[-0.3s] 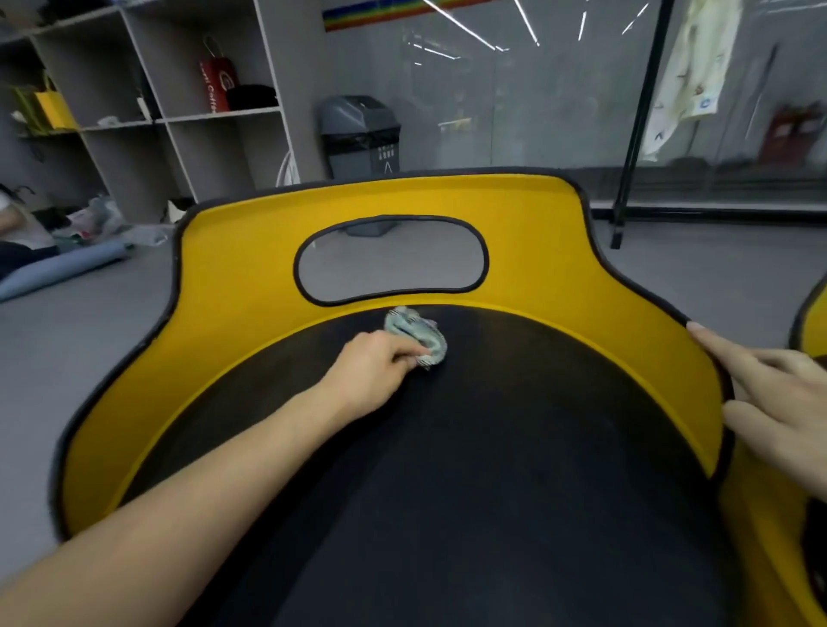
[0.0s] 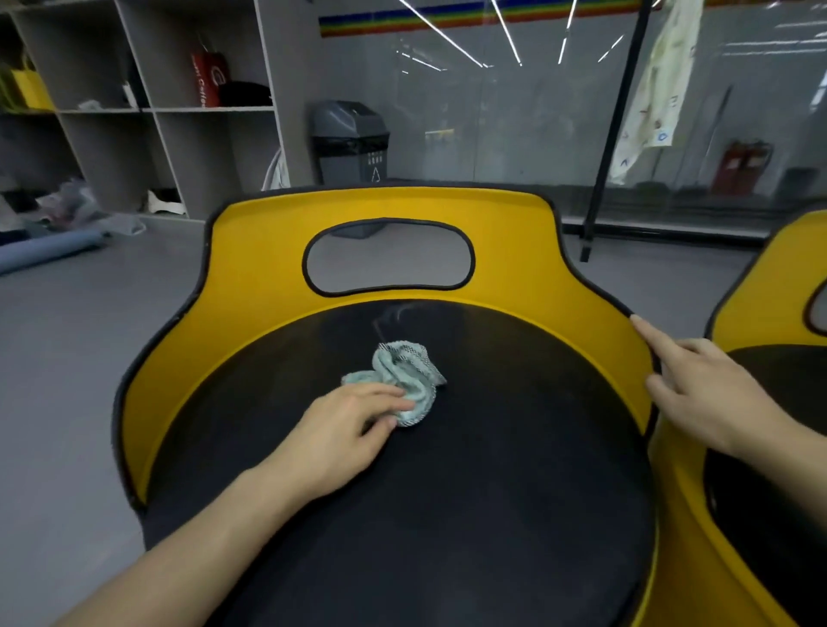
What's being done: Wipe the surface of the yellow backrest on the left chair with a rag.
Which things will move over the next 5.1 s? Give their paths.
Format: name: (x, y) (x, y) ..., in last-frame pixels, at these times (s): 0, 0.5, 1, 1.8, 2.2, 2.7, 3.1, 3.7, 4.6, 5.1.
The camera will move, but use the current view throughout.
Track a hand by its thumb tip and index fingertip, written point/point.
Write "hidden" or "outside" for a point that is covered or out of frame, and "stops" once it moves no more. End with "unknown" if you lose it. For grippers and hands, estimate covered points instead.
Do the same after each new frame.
light green woven rag: (403, 379) (384, 375) (374, 379) (403, 294) (409, 434) (404, 411) (413, 391) (414, 370) (375, 327) (373, 350)
left hand: (394, 413)/(415, 398) (386, 418)/(402, 412) (340, 331)/(351, 347) (342, 250)/(351, 241) (338, 419)/(355, 420) (363, 380)/(365, 364) (375, 341)/(362, 353) (396, 320)/(389, 328) (355, 283)/(366, 287) (354, 343)/(366, 323)
right hand: (646, 367)/(642, 307) (406, 406)/(394, 355) (400, 357)/(407, 365) (498, 256)/(473, 250) (464, 442)/(460, 444) (438, 390)/(452, 373) (456, 368)/(469, 376) (460, 351)/(464, 356) (385, 272)/(377, 273) (378, 347)/(377, 334)

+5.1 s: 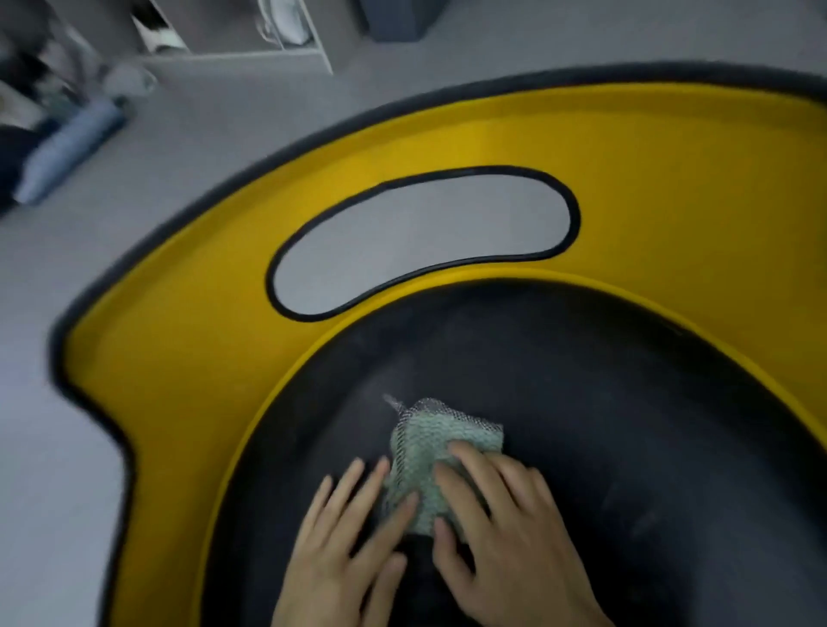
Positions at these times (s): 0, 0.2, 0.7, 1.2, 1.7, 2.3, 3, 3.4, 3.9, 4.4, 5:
light green woven rag: (437, 455) (430, 450) (439, 450) (461, 494) (472, 618) hidden hidden hidden hidden hidden hidden
left hand: (396, 539)/(415, 483) (401, 546)/(412, 475) (400, 534)/(405, 468) (418, 562)/(423, 518) (481, 603)/(458, 578) unknown
right hand: (439, 526)/(438, 472) (442, 531)/(446, 483) (466, 549)/(456, 485) (508, 621)/(473, 560) (540, 605)/(539, 579) unknown

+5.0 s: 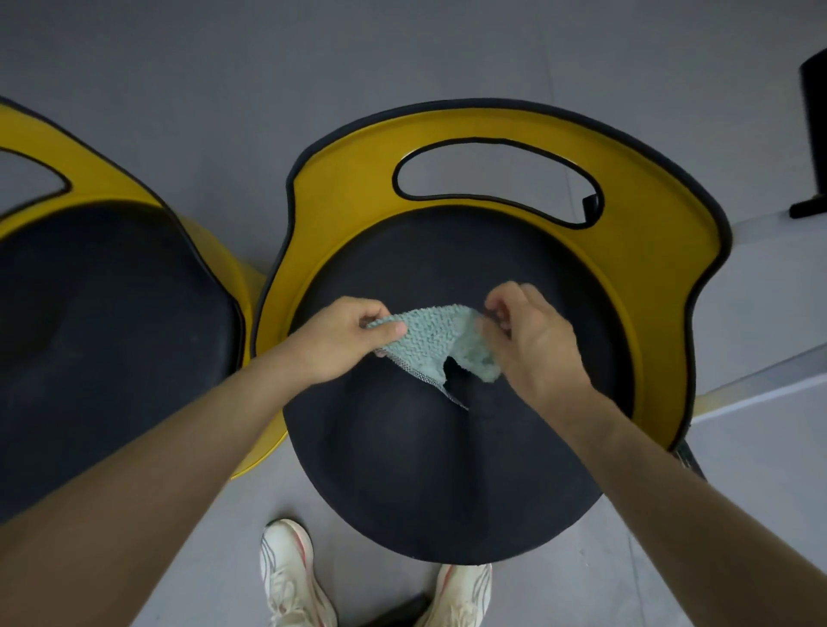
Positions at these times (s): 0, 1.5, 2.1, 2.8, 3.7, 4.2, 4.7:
light green woven rag: (437, 341) (446, 381) (442, 389) (458, 388) outside (799, 141) hidden
left hand: (404, 323)/(390, 342) (386, 423)/(379, 422) (415, 359)/(414, 334) (476, 333)/(470, 360) outside (826, 73)/(791, 59) unknown
right hand: (480, 320)/(488, 316) (527, 433)/(520, 432) (486, 357)/(492, 328) (451, 369)/(448, 373) outside outside unknown

